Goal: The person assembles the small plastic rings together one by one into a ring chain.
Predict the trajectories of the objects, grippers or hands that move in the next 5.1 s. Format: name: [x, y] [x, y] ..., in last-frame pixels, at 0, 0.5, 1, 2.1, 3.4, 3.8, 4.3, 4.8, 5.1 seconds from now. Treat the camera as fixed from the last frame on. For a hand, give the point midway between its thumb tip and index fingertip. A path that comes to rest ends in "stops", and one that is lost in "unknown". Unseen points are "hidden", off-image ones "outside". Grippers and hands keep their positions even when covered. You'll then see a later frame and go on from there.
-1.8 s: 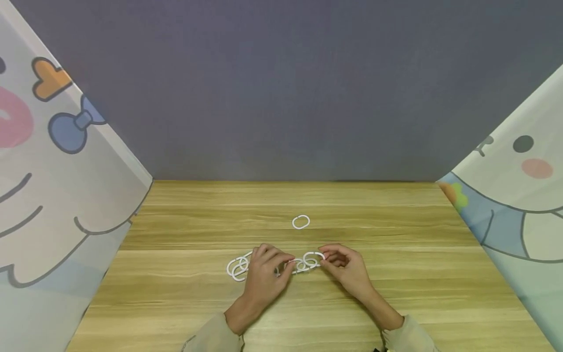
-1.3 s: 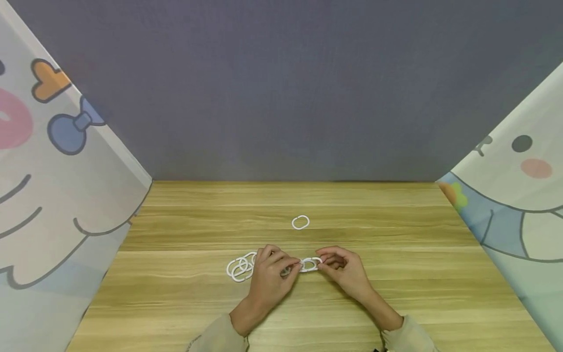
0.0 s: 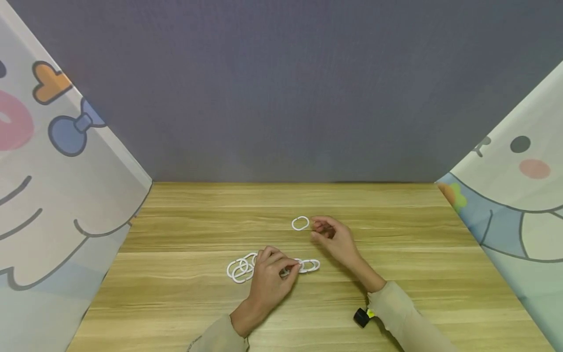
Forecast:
white plastic ring: [300, 223] [300, 223] [307, 229] [306, 231] [311, 237] [316, 239] [318, 249] [317, 259] [317, 260]
right hand: [312, 231] [305, 231] [309, 235] [305, 231] [312, 235] [319, 235] [322, 245] [320, 254] [320, 256]

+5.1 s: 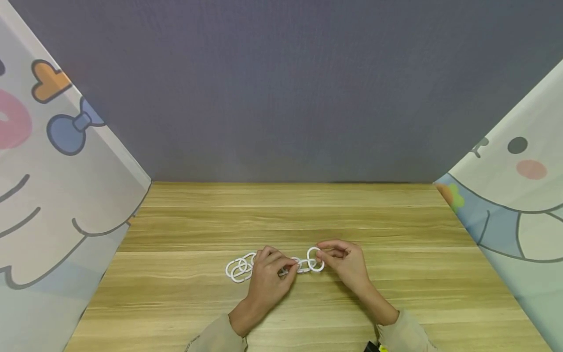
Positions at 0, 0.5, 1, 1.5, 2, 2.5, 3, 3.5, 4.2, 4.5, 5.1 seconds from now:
white plastic ring: [316, 259] [316, 260] [315, 262] [321, 257] [322, 262] [323, 262] [323, 262] [324, 262] [324, 262] [325, 262] [329, 257]
left hand: [297, 271] [298, 272] [298, 272] [297, 272] [297, 274] [284, 267] [235, 258] [208, 272] [219, 272] [221, 276] [210, 266]
right hand: [318, 255] [318, 257] [317, 258] [324, 254] [327, 260] [328, 259] [328, 259] [329, 259] [329, 259] [329, 260] [336, 255]

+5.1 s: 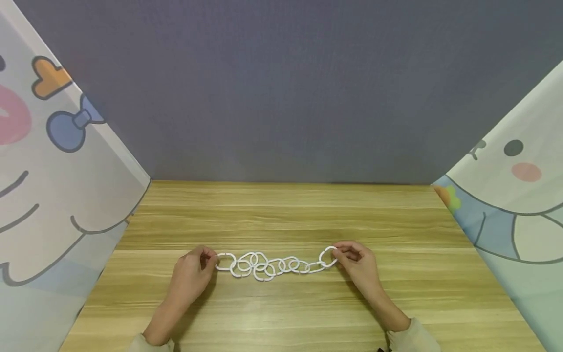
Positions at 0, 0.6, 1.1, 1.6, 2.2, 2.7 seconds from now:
white plastic ring chain: [271, 266] [269, 265] [271, 246] [267, 238] [268, 234] [269, 226]
white plastic ring: [328, 257] [337, 245] [345, 235] [344, 231] [349, 228] [347, 222]
left hand: [209, 266] [198, 250] [187, 239] [181, 232] [178, 227] [183, 223]
right hand: [335, 255] [345, 242] [354, 233] [352, 234] [356, 229] [354, 222]

